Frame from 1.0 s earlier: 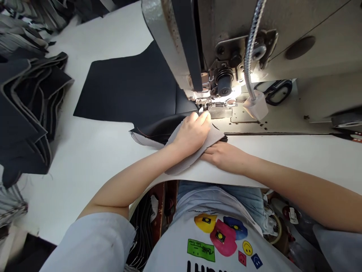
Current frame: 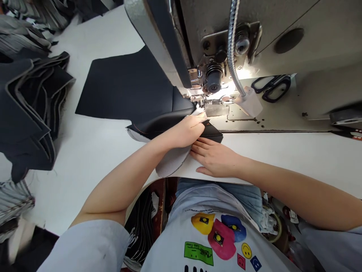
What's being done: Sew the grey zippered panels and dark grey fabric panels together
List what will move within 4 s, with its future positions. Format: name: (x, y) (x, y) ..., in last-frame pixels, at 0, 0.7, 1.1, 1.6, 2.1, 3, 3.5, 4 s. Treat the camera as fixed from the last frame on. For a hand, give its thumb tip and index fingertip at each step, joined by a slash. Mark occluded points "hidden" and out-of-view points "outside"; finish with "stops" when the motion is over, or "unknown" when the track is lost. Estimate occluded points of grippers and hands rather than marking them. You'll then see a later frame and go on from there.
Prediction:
large dark seat-cover panel assembly with grey backing: (146, 98) (145, 92) (147, 91) (147, 64) (151, 60) (151, 58) (153, 52) (152, 44)
left hand: (199, 125)/(208, 128) (193, 127)/(202, 120) (201, 128)/(207, 131) (197, 117)/(202, 121) (198, 112)/(194, 117) (193, 115)/(199, 116) (196, 110)/(198, 109) unknown
right hand: (195, 169)/(188, 152) (188, 165)/(185, 148) (182, 163)/(184, 151) (169, 144)/(174, 134) (167, 138)/(171, 128) (212, 121)/(206, 116) (210, 120)/(208, 111) (212, 119)/(208, 113)

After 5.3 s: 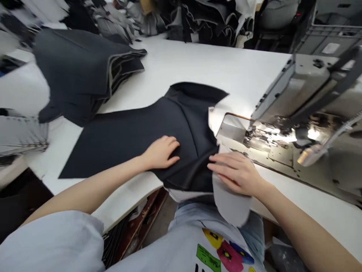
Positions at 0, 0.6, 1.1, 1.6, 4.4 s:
large dark seat-cover panel assembly with grey backing: (161, 136) (175, 152) (166, 165) hidden (214, 124)
left hand: (177, 153)/(177, 144) (199, 109)/(205, 100) (190, 118)/(190, 116) unknown
right hand: (215, 170)/(205, 163) (209, 167)/(200, 157) (204, 173)/(198, 164) (221, 157)/(211, 152) (267, 192)/(254, 185)

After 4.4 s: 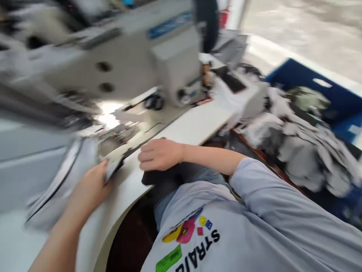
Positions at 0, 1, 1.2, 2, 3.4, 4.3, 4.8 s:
large dark seat-cover panel assembly with grey backing: (51, 178) (13, 166) (16, 162) (28, 153) (24, 151) (23, 152) (23, 149)
small rounded dark fabric piece: (157, 172) (138, 178) (135, 177) (154, 156) (157, 149) (159, 149) (145, 164)
left hand: (107, 177)/(112, 159) (101, 179)/(113, 168) (100, 178)/(111, 163) (109, 167)/(123, 154) (111, 161)/(125, 151) (115, 160)/(125, 153) (121, 158)/(124, 151)
right hand: (144, 164)/(145, 166) (159, 181)/(133, 176) (133, 164)/(124, 167) (148, 142)/(140, 148) (150, 137)/(143, 145) (153, 136)/(146, 144) (143, 162)/(137, 167)

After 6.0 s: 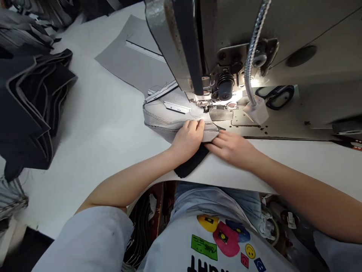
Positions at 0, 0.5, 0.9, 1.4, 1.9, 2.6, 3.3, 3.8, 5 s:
large dark seat-cover panel assembly with grey backing: (156, 79) (153, 81) (158, 74) (159, 71) (159, 75) (157, 66) (157, 66) (157, 65) (159, 61)
small rounded dark fabric piece: (193, 157) (189, 150) (182, 135) (178, 133) (174, 132) (169, 118) (169, 118) (168, 113) (168, 111)
left hand: (194, 132)/(200, 122) (194, 128)/(201, 117) (195, 124)/(199, 123) (199, 124)/(200, 126) (194, 125)/(199, 128) (199, 116)/(197, 121) (201, 117)/(203, 120) (201, 115)/(204, 116) (199, 111)/(201, 116)
right hand: (210, 146)/(207, 148) (209, 141)/(208, 146) (195, 152)/(191, 142) (192, 153)/(189, 146) (178, 169)/(178, 150) (208, 124)/(208, 127) (209, 126)/(210, 127) (213, 123)/(210, 118) (214, 123)/(211, 117)

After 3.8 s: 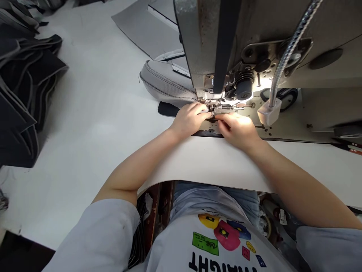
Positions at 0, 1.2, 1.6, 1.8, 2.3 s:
large dark seat-cover panel assembly with grey backing: (164, 59) (166, 55) (166, 50) (171, 51) (131, 110)
small rounded dark fabric piece: (173, 110) (172, 108) (163, 109) hidden hidden
left hand: (206, 114)/(209, 115) (204, 110)/(205, 115) (194, 100)/(197, 99) (187, 90)/(187, 80) (171, 161)/(171, 150)
right hand: (218, 123)/(214, 118) (219, 122)/(215, 117) (219, 123)/(215, 117) (220, 122)/(215, 118) (197, 156)/(187, 154)

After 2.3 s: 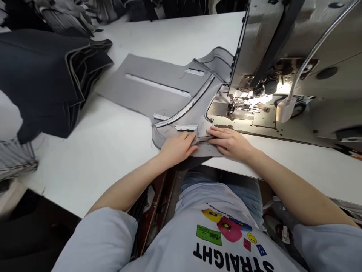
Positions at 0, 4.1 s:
large dark seat-cover panel assembly with grey backing: (173, 98) outside
left hand: (194, 145)/(194, 137) (4, 204)/(22, 200)

